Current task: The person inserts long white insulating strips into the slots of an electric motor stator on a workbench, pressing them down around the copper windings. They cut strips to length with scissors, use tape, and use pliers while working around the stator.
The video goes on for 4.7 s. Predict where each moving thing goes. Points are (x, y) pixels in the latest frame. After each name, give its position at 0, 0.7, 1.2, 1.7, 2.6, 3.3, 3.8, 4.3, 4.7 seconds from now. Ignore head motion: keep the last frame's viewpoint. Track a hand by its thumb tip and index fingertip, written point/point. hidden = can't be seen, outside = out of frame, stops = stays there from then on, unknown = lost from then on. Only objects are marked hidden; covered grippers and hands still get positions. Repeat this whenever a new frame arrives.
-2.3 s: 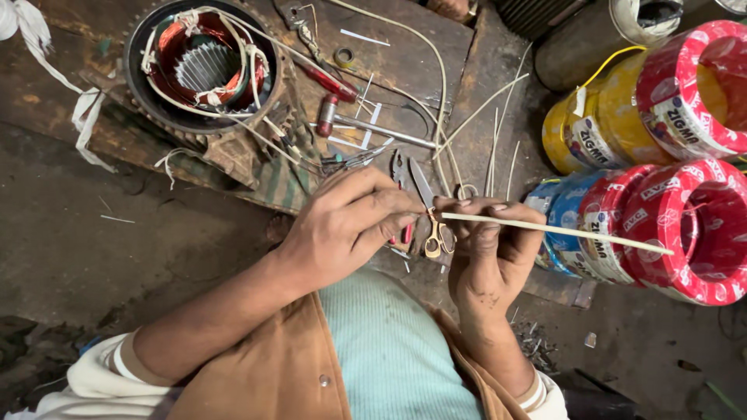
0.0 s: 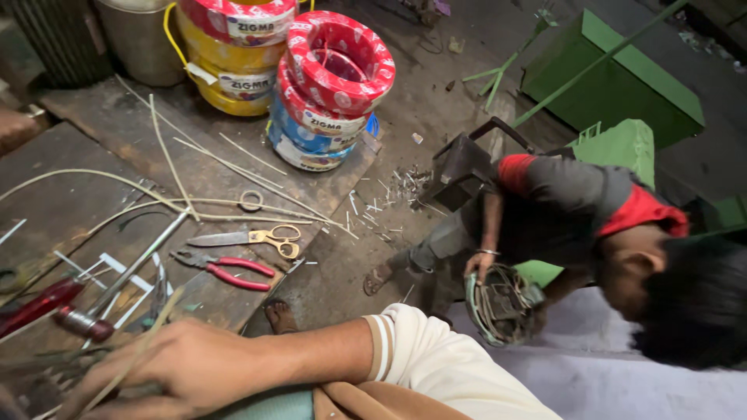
short cream insulating sleeve: (134, 354) outside hidden hidden (49, 415) (57, 402) (62, 403) (59, 406) (50, 410)
left hand: (85, 408)/(77, 380) outside/(68, 400) outside outside outside outside outside outside outside
right hand: (118, 415)/(98, 406) outside (191, 416)/outside outside (75, 408)/(49, 398) (95, 405)/(52, 398) (66, 385)/(69, 384) (30, 404)/(35, 402) (95, 359)/(96, 360)

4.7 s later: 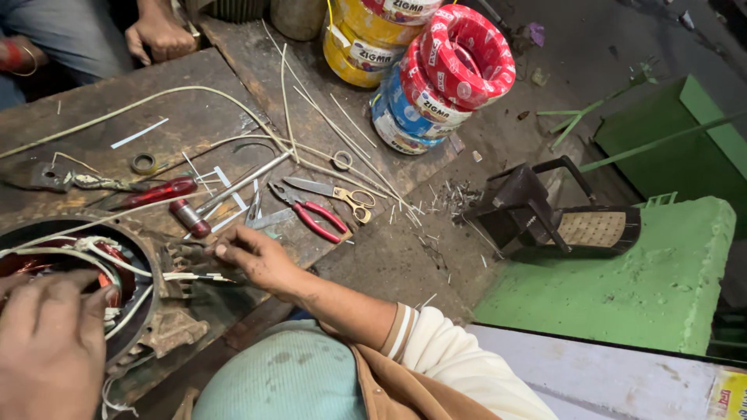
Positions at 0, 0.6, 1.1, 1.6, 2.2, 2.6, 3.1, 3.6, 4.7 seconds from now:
long cream insulating sleeve: (286, 105) (286, 105) (286, 105) (286, 105) (286, 105) (286, 105) (286, 105) (285, 88) (86, 197)
left hand: (106, 297)/(89, 283) (120, 293)/(107, 278) (110, 317)/(100, 289) (87, 347)/(102, 316) (101, 344)/(106, 321) (118, 359)/(104, 334) (157, 365)/(147, 351) (228, 337)/(218, 319) outside
right hand: (212, 248)/(211, 249) (265, 210)/(262, 214) (290, 208)/(292, 212) (305, 215)/(306, 218) (316, 249)/(308, 236) (357, 186)/(354, 176) (331, 174)/(332, 168) (301, 146)/(291, 140) (144, 186)/(128, 182)

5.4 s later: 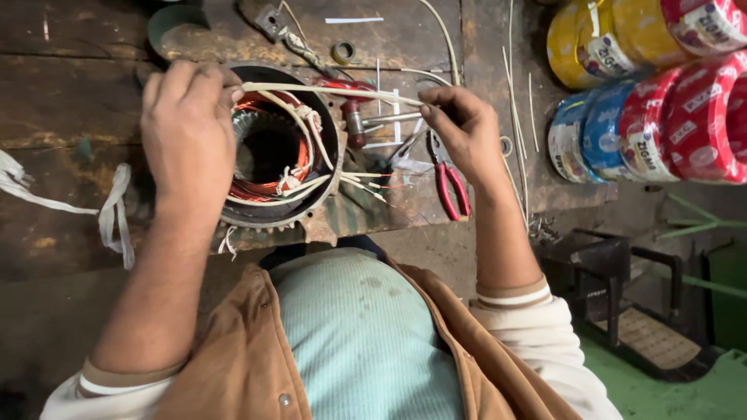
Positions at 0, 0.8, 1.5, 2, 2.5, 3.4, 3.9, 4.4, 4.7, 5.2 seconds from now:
long cream insulating sleeve: (338, 92) (332, 88) (496, 194) (495, 150) (489, 153) (657, 119) (675, 111) (667, 128) (639, 149) (580, 132)
brass-handled scissors: (478, 177) (478, 177) (478, 177) (479, 189) (500, 197) (578, 199) stops
left hand: (226, 98)/(227, 87) (223, 102)/(228, 94) (494, 206)/(500, 190) (498, 152)/(493, 145) (498, 158)/(493, 148) (541, 144)/(549, 112) (471, 138)/(486, 119) (487, 139)/(498, 126) (481, 138)/(475, 89) (372, 105)/(386, 82)
right hand: (426, 111)/(425, 99) (412, 103)/(415, 88) (499, 190)/(499, 185) (480, 215)/(484, 210) (485, 224)/(491, 228) (608, 178)/(590, 183) (547, 127)/(550, 110) (527, 134)/(538, 118) (497, 133)/(507, 125) (472, 102)/(469, 111)

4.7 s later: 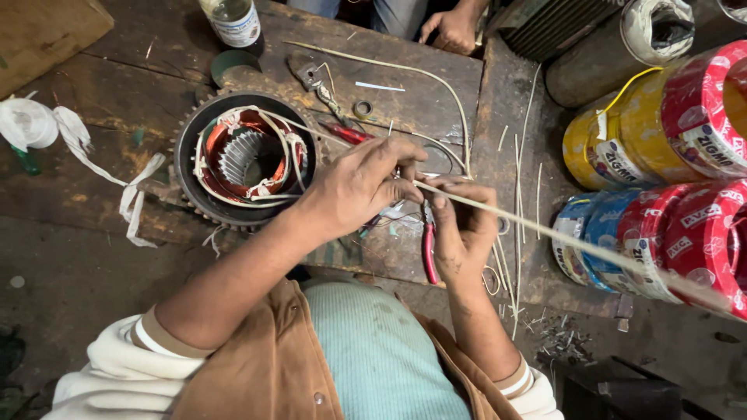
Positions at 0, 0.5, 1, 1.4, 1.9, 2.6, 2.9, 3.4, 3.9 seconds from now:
long cream insulating sleeve: (566, 239) (515, 212) (445, 120) (368, 111) (329, 97) (321, 106) (294, 84) (288, 93) (289, 59)
left hand: (416, 194)/(415, 151) (334, 148)/(346, 131) (281, 117)/(286, 95) (255, 110)/(256, 93) (231, 108)/(241, 93) (253, 100)/(257, 86) (314, 197)/(309, 187) (299, 200)/(291, 205) (220, 160)/(215, 161)
right hand: (439, 196)/(450, 190) (420, 163)/(422, 172) (358, 118)/(357, 133) (311, 104)/(318, 105) (435, 95)/(424, 91) (360, 199)/(354, 195) (337, 192)/(328, 186) (328, 183)/(310, 172) (329, 148)/(302, 147)

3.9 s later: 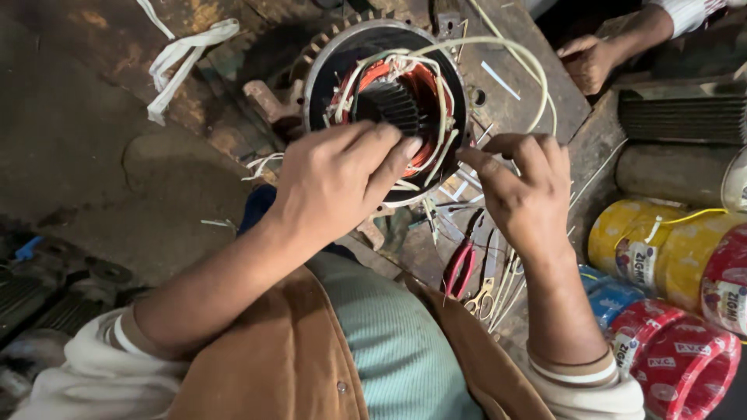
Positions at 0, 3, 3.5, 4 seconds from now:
long cream insulating sleeve: (519, 49) (438, 128) stops
right hand: (486, 166)/(463, 151) (422, 245)/(427, 244) (415, 236)/(424, 236) (425, 244)/(425, 243)

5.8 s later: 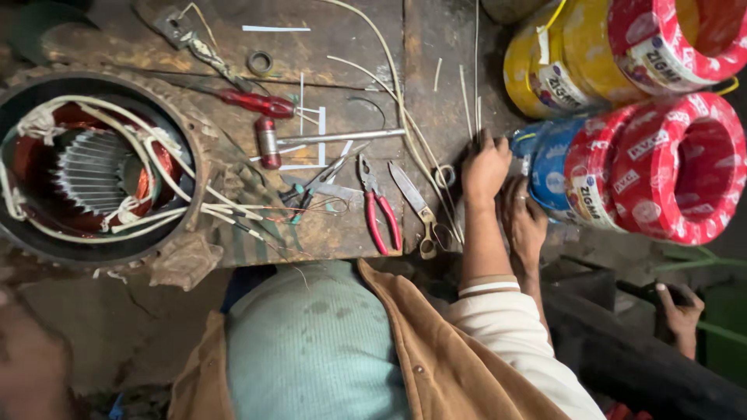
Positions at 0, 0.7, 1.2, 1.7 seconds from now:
bunch of cream insulating sleeves: (473, 123) (468, 121) (464, 108) (446, 94)
left hand: (5, 304)/(30, 292) (64, 325)/(70, 323) (106, 314)/(112, 317) (200, 274)/(198, 267)
right hand: (469, 143)/(485, 126) (459, 130)/(478, 122) (459, 121)/(475, 112) (458, 113)/(461, 103)

